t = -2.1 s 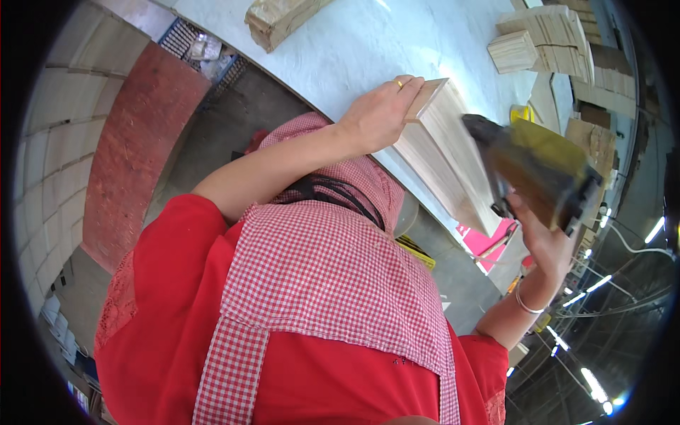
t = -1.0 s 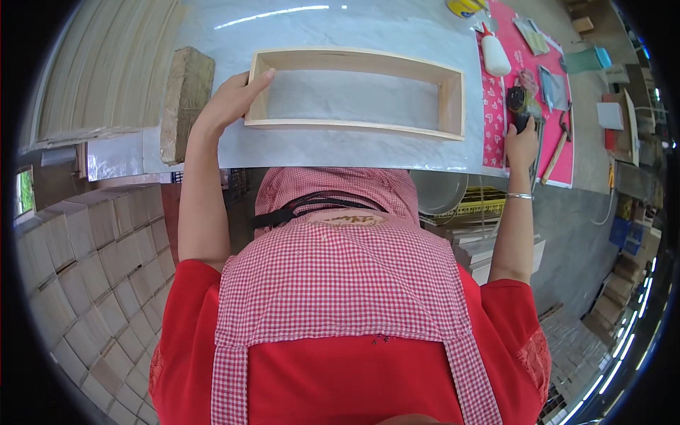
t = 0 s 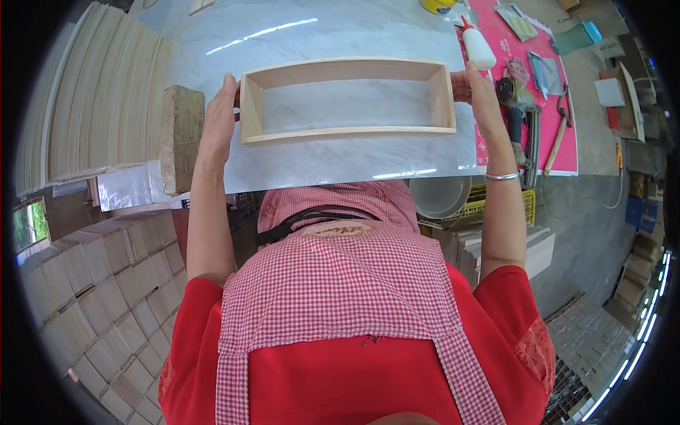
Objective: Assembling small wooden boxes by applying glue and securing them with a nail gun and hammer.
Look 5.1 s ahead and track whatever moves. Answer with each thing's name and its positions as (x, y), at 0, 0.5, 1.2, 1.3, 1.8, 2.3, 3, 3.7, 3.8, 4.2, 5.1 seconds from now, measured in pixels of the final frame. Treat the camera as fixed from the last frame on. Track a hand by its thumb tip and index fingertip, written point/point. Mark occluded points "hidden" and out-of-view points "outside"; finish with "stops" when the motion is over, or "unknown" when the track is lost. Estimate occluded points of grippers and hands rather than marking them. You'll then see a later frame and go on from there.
rectangular wooden box frame: (348, 100) (349, 104) (377, 10) outside outside (437, 3) outside outside outside outside outside
hammer with wooden handle: (557, 140) (557, 140) (557, 140) (557, 140) (557, 140) (563, 121) (576, 86) (597, 89) (571, 89) (575, 92) outside
left hand: (229, 77)/(245, 84) (234, 98)/(247, 93) (223, 65)/(207, 50) (231, 41)/(187, 8) (302, 48)/outside (374, 25)/outside (426, 45)/(453, 3) (432, 49)/(455, 11) (433, 50)/(455, 11) (434, 49)/(454, 12) (443, 57)/(467, 10)
right hand: (468, 64)/(444, 79) (462, 86)/(444, 78) (487, 14)/outside outside (549, 73)/(565, 61) (557, 132)/(556, 140) (598, 177)/(619, 134) (599, 195)/(626, 152) (595, 197)/(619, 151) (597, 198)/(620, 151) (569, 58)/outside

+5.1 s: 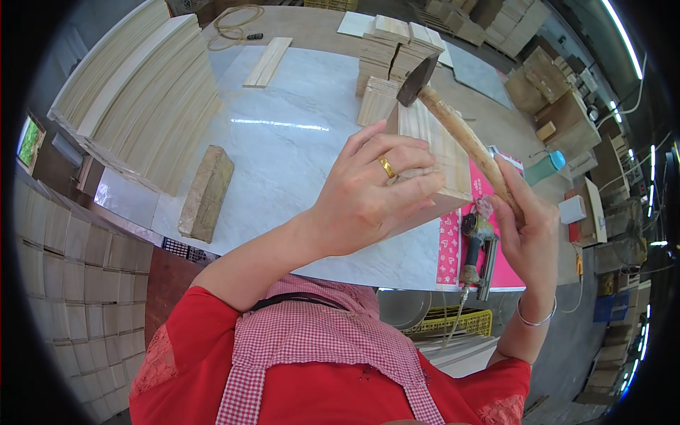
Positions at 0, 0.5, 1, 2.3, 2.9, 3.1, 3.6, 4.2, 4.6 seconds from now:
rectangular wooden box frame: (427, 165) (429, 164) (391, 167) (332, 211) stops
hammer with wooden handle: (462, 133) (491, 125) (554, 211) (512, 274) stops
white glue bottle with red nozzle: (460, 192) (460, 192) (460, 192) (477, 186) (304, 228) (292, 226) (290, 205) (299, 172) (337, 176)
left hand: (421, 205)/(440, 182) (419, 206)/(440, 186) (368, 182)/(371, 176) (327, 243)/(345, 230) (335, 269)/(348, 251) stops
right hand: (501, 201)/(506, 159) (508, 200)/(517, 160) (538, 244)/(539, 248) (468, 184)/(488, 190) (322, 232)/(339, 200) (309, 233)/(323, 198) (308, 208)/(323, 180) (312, 171)/(329, 149) (352, 175)/(371, 157)

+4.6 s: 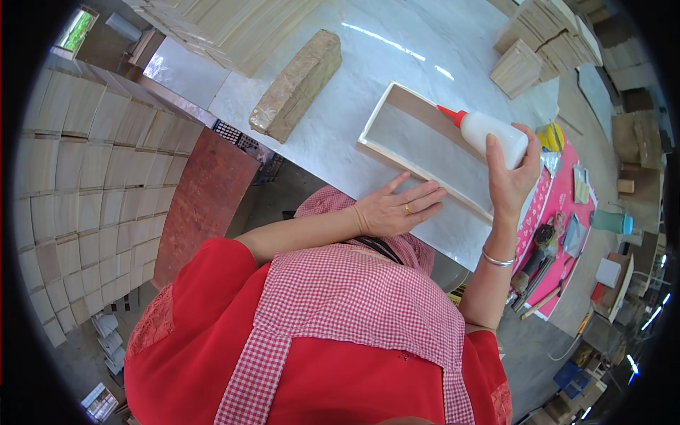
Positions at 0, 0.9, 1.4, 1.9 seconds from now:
white glue bottle with red nozzle: (490, 137) (579, 229) (576, 250) (559, 278)
left hand: (416, 220)/(437, 207) (413, 217)/(428, 203) (410, 215)/(419, 202) (411, 214)/(417, 203)
right hand: (490, 138)/(514, 129) (554, 213)/(570, 211) (553, 231)/(569, 229) (542, 265)/(559, 260)

